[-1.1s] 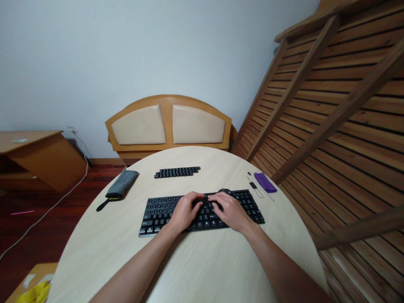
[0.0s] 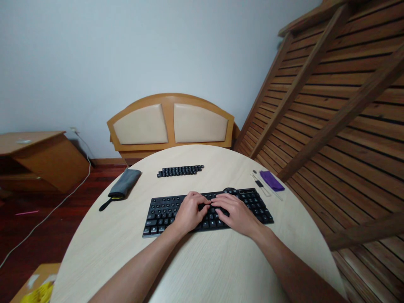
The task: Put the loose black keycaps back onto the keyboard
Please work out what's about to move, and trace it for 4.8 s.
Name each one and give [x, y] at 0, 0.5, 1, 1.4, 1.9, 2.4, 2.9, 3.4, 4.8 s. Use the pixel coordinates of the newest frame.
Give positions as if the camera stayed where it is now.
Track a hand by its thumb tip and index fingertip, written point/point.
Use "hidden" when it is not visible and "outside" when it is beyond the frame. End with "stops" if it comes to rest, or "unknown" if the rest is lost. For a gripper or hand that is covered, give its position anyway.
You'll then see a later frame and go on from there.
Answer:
wide black keycap: [159, 176] [159, 176] [159, 176] [159, 176] [159, 176] [159, 176] [159, 175] [156, 180] [153, 208]
left hand: [208, 206]/[212, 205] [209, 206]/[213, 206] [209, 205]/[210, 205] [208, 206]/[209, 204] [208, 206]/[210, 205] [204, 200]/[207, 198] [157, 179]/[158, 173] [156, 182]/[157, 180] [152, 209]/[154, 208]

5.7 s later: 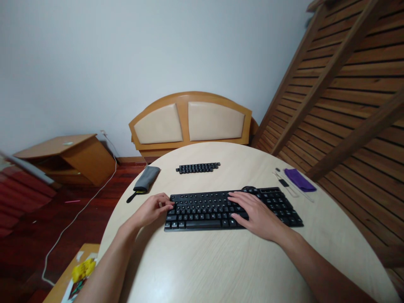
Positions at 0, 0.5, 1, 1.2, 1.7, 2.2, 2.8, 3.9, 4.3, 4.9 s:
black keycap: [181, 173] [181, 173] [181, 173] [181, 173] [181, 173] [179, 173] [179, 199] [179, 202] stops
left hand: [174, 205]/[174, 210] [174, 206]/[173, 207] [174, 205]/[174, 208] [174, 198]/[175, 201] [179, 179]/[180, 172] [179, 176]/[179, 174] [178, 200]/[180, 199] [177, 204]/[181, 205] [178, 203]/[181, 204] [179, 205]/[178, 207]
right hand: [233, 214]/[227, 199] [231, 225]/[227, 196] stops

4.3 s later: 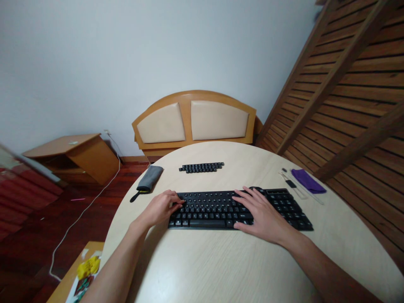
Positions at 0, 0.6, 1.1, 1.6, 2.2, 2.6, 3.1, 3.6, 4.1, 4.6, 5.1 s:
black keycap: [187, 172] [187, 172] [187, 172] [187, 172] [187, 172] [180, 181] [186, 197] [187, 200] stops
left hand: [181, 204]/[185, 204] [183, 205]/[181, 208] [182, 203]/[182, 206] [185, 184]/[185, 178] [187, 176]/[187, 172] [181, 183]/[180, 181] [185, 200]/[186, 197] [186, 202]/[189, 201] stops

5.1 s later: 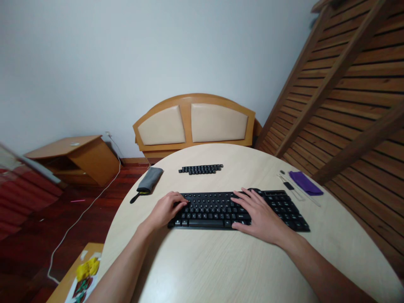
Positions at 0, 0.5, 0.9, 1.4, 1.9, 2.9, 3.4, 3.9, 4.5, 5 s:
black keycap: [190, 173] [190, 173] [190, 173] [190, 173] [190, 173] [193, 193] [191, 202] [189, 202] stops
left hand: [186, 202]/[188, 204] [188, 204]/[188, 204] [186, 204]/[187, 204] [186, 202]/[186, 204] [187, 181]/[188, 175] [192, 195]/[192, 193] [190, 204]/[193, 201] [190, 205]/[191, 201] [186, 204]/[190, 203] [186, 204]/[189, 204]

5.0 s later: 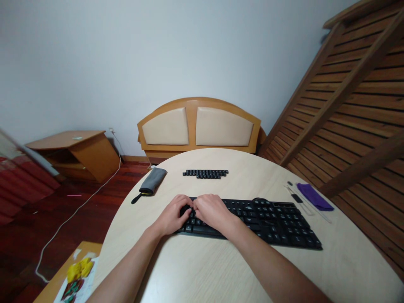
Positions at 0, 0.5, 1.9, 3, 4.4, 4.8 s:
black keycap: [220, 178] [220, 178] [230, 200] [234, 211] [233, 212] hidden
left hand: [190, 209]/[194, 209] [190, 210]/[194, 209] [191, 210]/[194, 209] [203, 231]/[207, 209] [203, 231]/[209, 212] unknown
right hand: [198, 209]/[197, 210] [198, 208]/[197, 210] [230, 200]/[229, 201] [236, 214]/[234, 213] [237, 213]/[236, 214] [225, 194]/[222, 185]

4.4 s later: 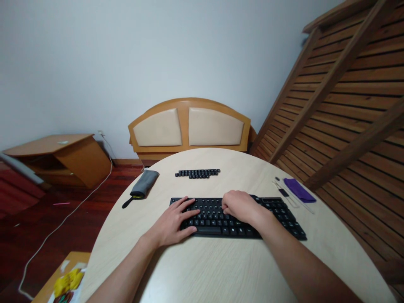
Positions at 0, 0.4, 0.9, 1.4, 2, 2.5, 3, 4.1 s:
black keycap: [208, 177] [208, 177] [208, 176] [217, 194] [218, 201] [218, 203] [216, 203] [219, 208]
right hand: [228, 210]/[227, 211] [216, 192]/[214, 184] [210, 182]/[208, 175] [219, 195]/[218, 194] [220, 204]/[217, 202] [217, 200]/[218, 211] [218, 207]/[211, 201] [221, 212]/[217, 209]

